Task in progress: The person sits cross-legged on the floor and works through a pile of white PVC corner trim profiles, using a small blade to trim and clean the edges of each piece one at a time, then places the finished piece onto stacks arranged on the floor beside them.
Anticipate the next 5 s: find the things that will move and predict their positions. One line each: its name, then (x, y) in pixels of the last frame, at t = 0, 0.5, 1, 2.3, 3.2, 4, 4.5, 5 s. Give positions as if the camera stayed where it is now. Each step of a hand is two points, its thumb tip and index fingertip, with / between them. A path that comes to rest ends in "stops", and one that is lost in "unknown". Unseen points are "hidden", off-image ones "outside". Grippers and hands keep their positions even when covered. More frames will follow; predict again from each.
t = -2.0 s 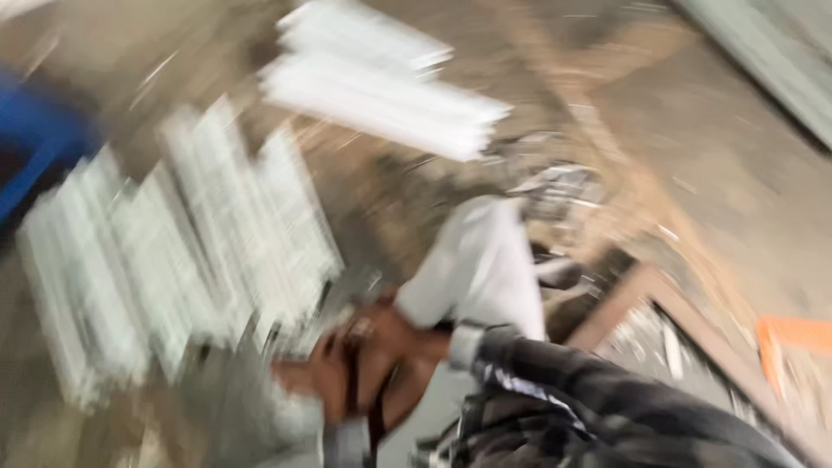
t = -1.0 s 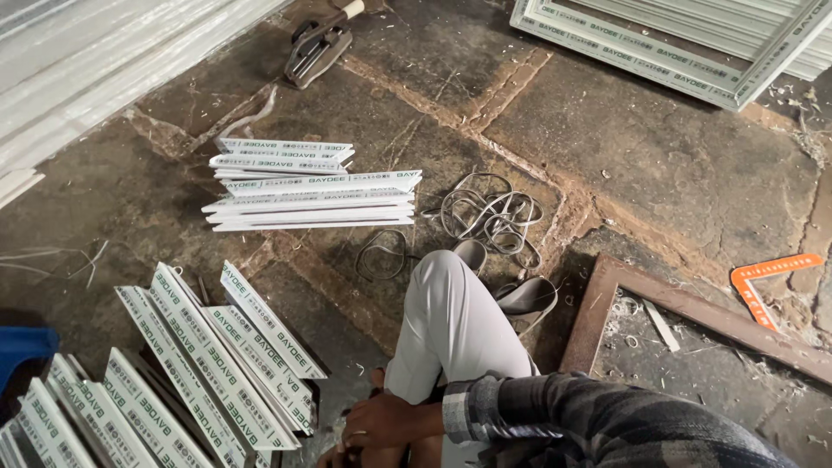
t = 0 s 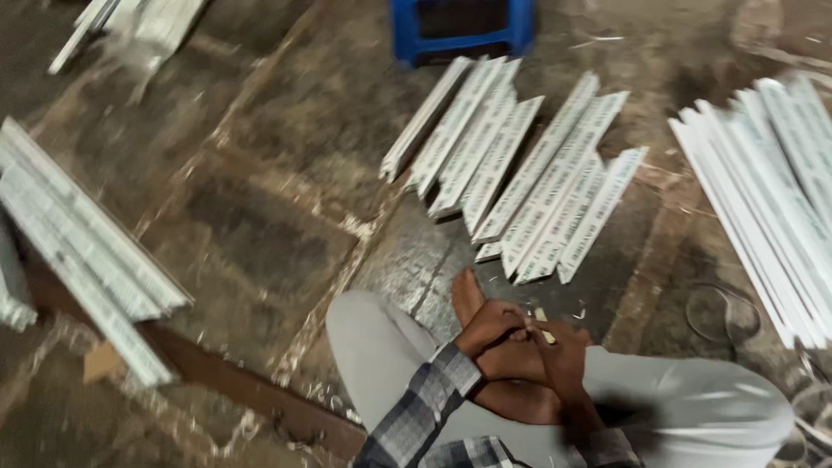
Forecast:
small blade with pale handle: (545, 328) (542, 322) (552, 305) (548, 310) (546, 307) (525, 313) (514, 330) (502, 347)
white mitred PVC profile with green lettering: (473, 140) (473, 140) (473, 140) (469, 146) (461, 149) (417, 290) (439, 355) (417, 372)
left hand: (530, 317)/(533, 324) (530, 311)/(533, 319) (488, 285)/(483, 279) (436, 205)/(436, 213) (429, 202)/(422, 212) (338, 381)/(337, 385) (339, 436)/(335, 411) (489, 326)/(488, 315)
right hand: (530, 329)/(533, 322) (531, 326)/(536, 323) (539, 323)/(543, 309) (538, 326)/(541, 314) (536, 321)/(539, 310) (528, 322)/(519, 308) (481, 346)/(476, 332) (498, 358)/(493, 350)

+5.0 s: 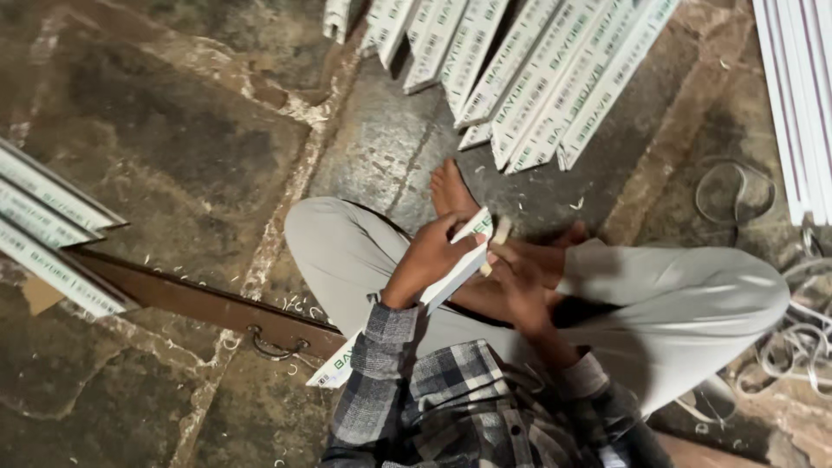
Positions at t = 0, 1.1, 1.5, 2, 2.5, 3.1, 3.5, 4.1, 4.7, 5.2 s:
small blade with pale handle: (495, 244) (493, 266) (486, 266) (485, 260) (482, 256) (479, 252) (479, 257) (488, 252) (486, 249) (482, 263)
left hand: (484, 234)/(481, 217) (466, 234)/(468, 227) (468, 232)/(468, 226) (472, 232)/(471, 229) (471, 235)/(472, 228) (472, 233)/(472, 228) (469, 232)/(470, 228) (480, 220)/(465, 233) stops
right hand: (491, 258)/(484, 248) (490, 279)/(491, 254) (475, 264)/(487, 229) (480, 254)/(487, 223) (478, 252)/(490, 222) (475, 249)/(487, 221) (474, 263)/(482, 232) (483, 257)/(492, 228) (483, 250)/(491, 218) (478, 276)/(484, 247)

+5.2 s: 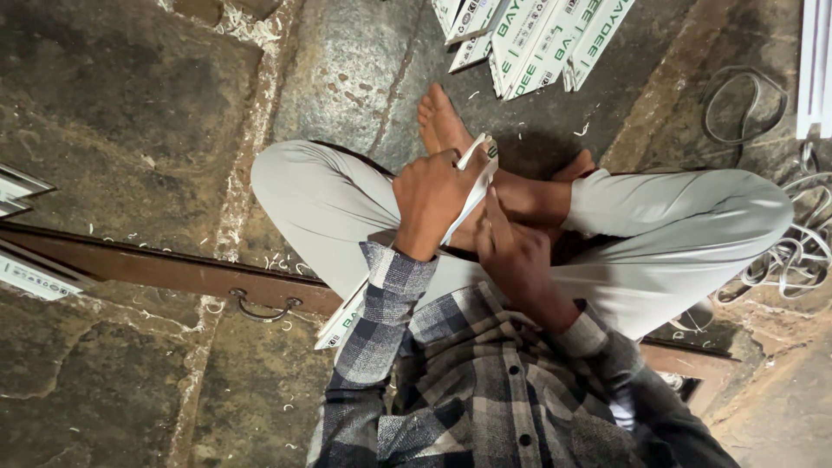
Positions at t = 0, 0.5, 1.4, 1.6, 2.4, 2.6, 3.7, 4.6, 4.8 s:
small blade with pale handle: (487, 205) (518, 145) (520, 147) (521, 152) (706, 127) (679, 135) (514, 186) (494, 208) (491, 206)
left hand: (488, 150)/(458, 174) (487, 152)/(461, 178) (491, 161)/(464, 186) (490, 167)/(467, 186) (477, 172)/(464, 179) (480, 178)/(472, 176) (472, 191)/(473, 177) (479, 189)/(476, 182) (473, 184)/(475, 176)
right hand: (483, 219)/(490, 188) (496, 168)/(507, 161) (507, 172)/(509, 171) (504, 181)/(509, 180) (676, 134)/(678, 135) (662, 160)/(662, 142) (512, 200)/(521, 191) (482, 199)/(497, 191) (481, 197)/(494, 185)

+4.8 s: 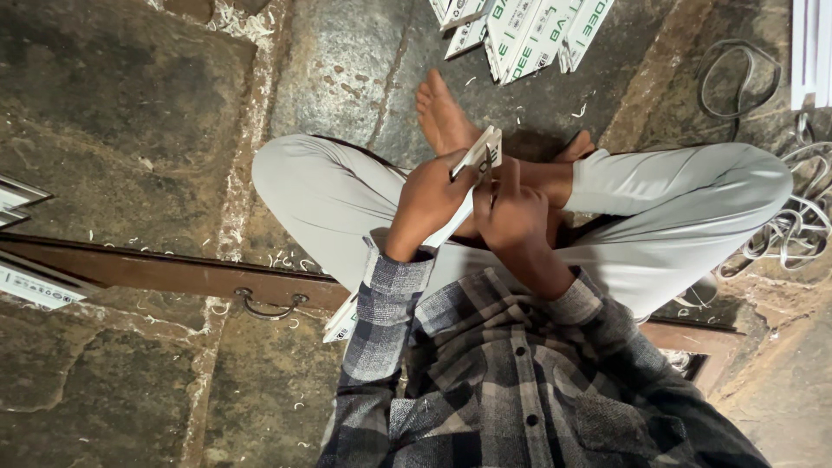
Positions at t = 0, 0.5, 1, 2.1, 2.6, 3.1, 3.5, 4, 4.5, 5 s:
small blade with pale handle: (494, 189) (486, 199) (481, 215) hidden hidden hidden hidden hidden hidden hidden
white mitred PVC profile with green lettering: (416, 237) (415, 238) (417, 240) (417, 238) (416, 233) (427, 238) (432, 242) (427, 245) (388, 218) outside
left hand: (475, 166)/(476, 159) (471, 167)/(474, 163) (465, 168)/(470, 161) (477, 166)/(472, 159) (478, 166)/(469, 163) (479, 175)/(470, 164) (484, 188)/(472, 164) (465, 217)/(435, 178) (381, 233)/(342, 220) outside
right hand: (483, 180)/(495, 168) (476, 195)/(497, 179) (471, 217)/(481, 208) (503, 148)/(505, 139) (507, 197)/(505, 198) (544, 203)/(556, 204) (579, 129)/(582, 124) (555, 137)/(561, 131) (551, 135)/(554, 129) (538, 136)/(540, 131)

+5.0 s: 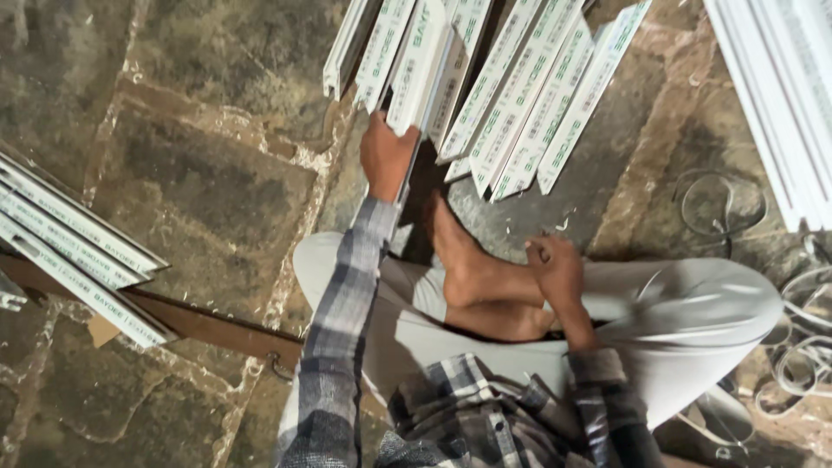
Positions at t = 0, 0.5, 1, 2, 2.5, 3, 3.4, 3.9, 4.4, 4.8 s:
small blade with pale handle: hidden (542, 241) (539, 246) (553, 235) (548, 236) (509, 256) (488, 279) (419, 278) hidden hidden
white mitred PVC profile with green lettering: (413, 94) (466, 13) (380, 134) stops
white mitred PVC profile with green lettering: (392, 121) (392, 121) (392, 121) (375, 124) (331, 227) (342, 339) (327, 326) (315, 325) (334, 315) (333, 309)
left hand: (413, 125)/(385, 113) (467, 43)/(438, 36) (390, 139)/(395, 143) (390, 167)/(372, 165) (356, 248)/(326, 251) (325, 403)/(299, 379) (385, 326)/(357, 291) (392, 278)/(376, 275) (410, 239)/(411, 246) (413, 235)/(407, 262)
right hand: (527, 247)/(531, 243) (526, 242)/(529, 235) (530, 242)/(534, 236) (538, 230)/(543, 223) (535, 231)/(537, 224) (497, 266)/(499, 228) (480, 275)/(488, 276) (415, 279)/(422, 267) (437, 260)/(447, 258) (445, 252)/(453, 253)

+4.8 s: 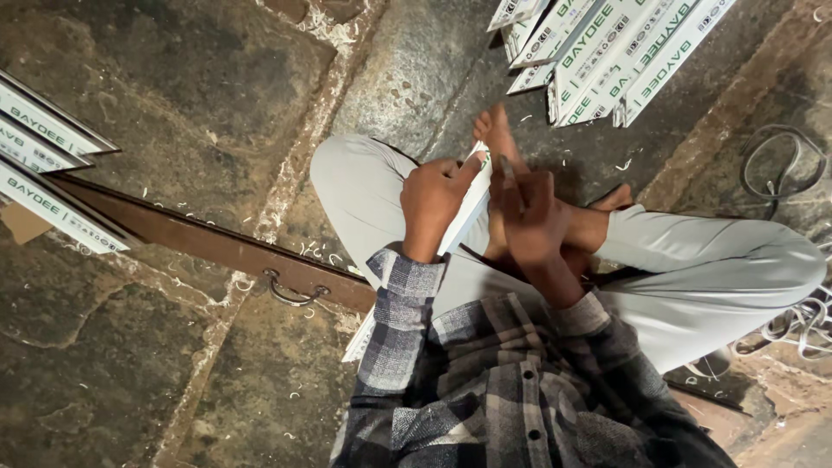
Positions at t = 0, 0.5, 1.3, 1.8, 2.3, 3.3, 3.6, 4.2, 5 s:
small blade with pale handle: hidden hidden (517, 219) (506, 212) (503, 215) hidden hidden hidden (541, 192)
left hand: (481, 157)/(461, 188) (496, 175)/(463, 202) (476, 154)/(470, 183) (478, 177)/(474, 188) (482, 174)/(471, 188) (478, 174)/(469, 185) (483, 176)/(473, 186) (490, 183)/(493, 191) (484, 177)/(486, 175)
right hand: (509, 183)/(520, 185) (521, 180)/(529, 181) (505, 198)/(516, 197) (499, 201)/(504, 201) (495, 202)/(503, 196) (511, 177)/(516, 160) (496, 187)/(508, 191) (508, 179)/(512, 173) (519, 205)/(527, 196)

